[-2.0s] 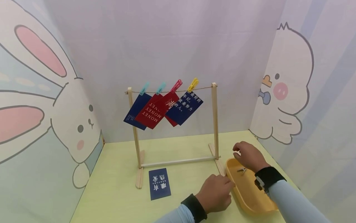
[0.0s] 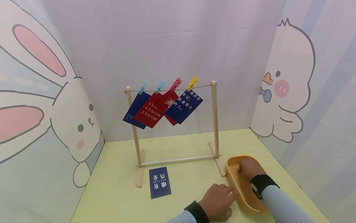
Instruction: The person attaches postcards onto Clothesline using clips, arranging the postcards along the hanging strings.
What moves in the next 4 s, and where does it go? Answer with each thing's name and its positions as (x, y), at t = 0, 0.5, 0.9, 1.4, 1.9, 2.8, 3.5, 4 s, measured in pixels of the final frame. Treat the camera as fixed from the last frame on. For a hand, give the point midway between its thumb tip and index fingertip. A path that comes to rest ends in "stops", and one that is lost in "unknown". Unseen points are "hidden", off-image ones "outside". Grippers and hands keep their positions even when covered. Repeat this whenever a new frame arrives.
small gray clothespin: hidden hidden hidden hidden (243, 159) (235, 150) (232, 148) (231, 146)
left hand: (236, 202) (232, 197) (222, 191) (196, 181) (179, 179) (162, 184) (160, 184) (160, 176)
right hand: (243, 169) (244, 169) (244, 169) (243, 164) (243, 160) (237, 151) (235, 150) (233, 147)

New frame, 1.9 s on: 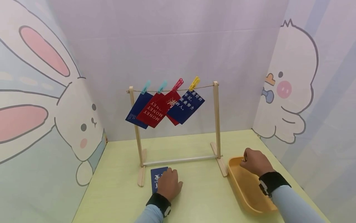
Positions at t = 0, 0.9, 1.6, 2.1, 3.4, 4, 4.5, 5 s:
blue postcard with four large white Chinese characters: (159, 180) (161, 182) (161, 183) (168, 180) (186, 143) (191, 126) (194, 115) (198, 108)
small gray clothespin: (245, 159) (236, 150) (234, 148) (233, 146) (225, 130) (221, 114) (217, 100) (212, 89)
left hand: (180, 179) (164, 184) (162, 183) (162, 176) (182, 144) (187, 127) (190, 115) (193, 107)
right hand: (245, 161) (238, 152) (237, 151) (235, 148) (228, 132) (226, 116) (222, 100) (217, 88)

